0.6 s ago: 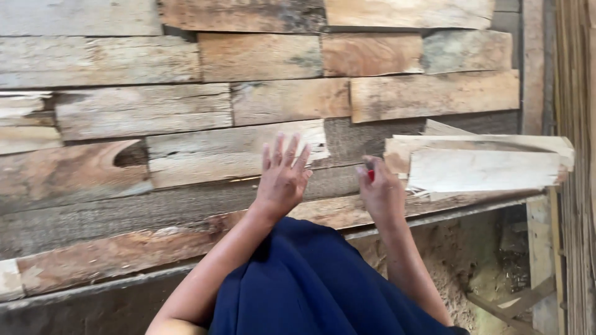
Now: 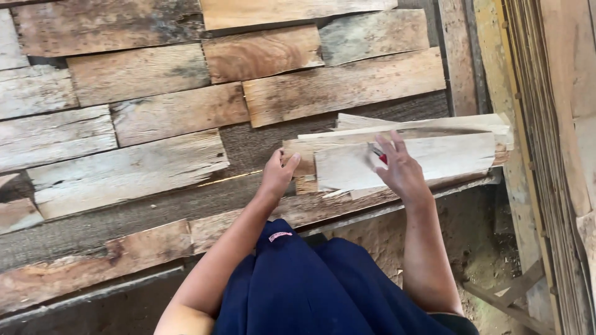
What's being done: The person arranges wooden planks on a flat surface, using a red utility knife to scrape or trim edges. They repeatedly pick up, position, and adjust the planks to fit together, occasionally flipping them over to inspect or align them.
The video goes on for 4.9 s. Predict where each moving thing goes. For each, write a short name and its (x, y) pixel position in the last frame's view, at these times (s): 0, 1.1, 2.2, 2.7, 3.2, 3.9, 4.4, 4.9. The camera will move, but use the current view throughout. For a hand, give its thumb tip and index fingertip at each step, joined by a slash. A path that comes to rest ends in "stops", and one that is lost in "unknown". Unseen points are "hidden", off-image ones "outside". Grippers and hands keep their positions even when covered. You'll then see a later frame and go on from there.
red utility knife: (380, 154) (384, 122) (431, 116) (413, 137) (381, 187) (381, 189) (384, 180) (386, 176)
stack of long wooden veneer strips: (396, 141) (398, 140) (417, 117) (414, 133) (421, 131) stops
white veneer plank: (405, 161) (408, 165) (427, 138) (419, 100) (424, 98) stops
short tan veneer plank: hidden hidden hidden hidden (388, 165) (377, 164) (377, 159) (334, 186)
left hand: (300, 156)/(287, 147) (299, 170)/(302, 161) (308, 132)/(294, 120) (343, 160)/(350, 127) (349, 155)/(358, 131) (326, 168)/(330, 166) (340, 167)/(336, 168) (276, 181)/(277, 181)
right hand: (377, 170)/(374, 137) (383, 157)/(385, 127) (424, 134)/(425, 130) (403, 142)/(411, 136) (362, 185)/(367, 178) (363, 185)/(367, 177) (372, 179)/(367, 170) (365, 179)/(368, 168)

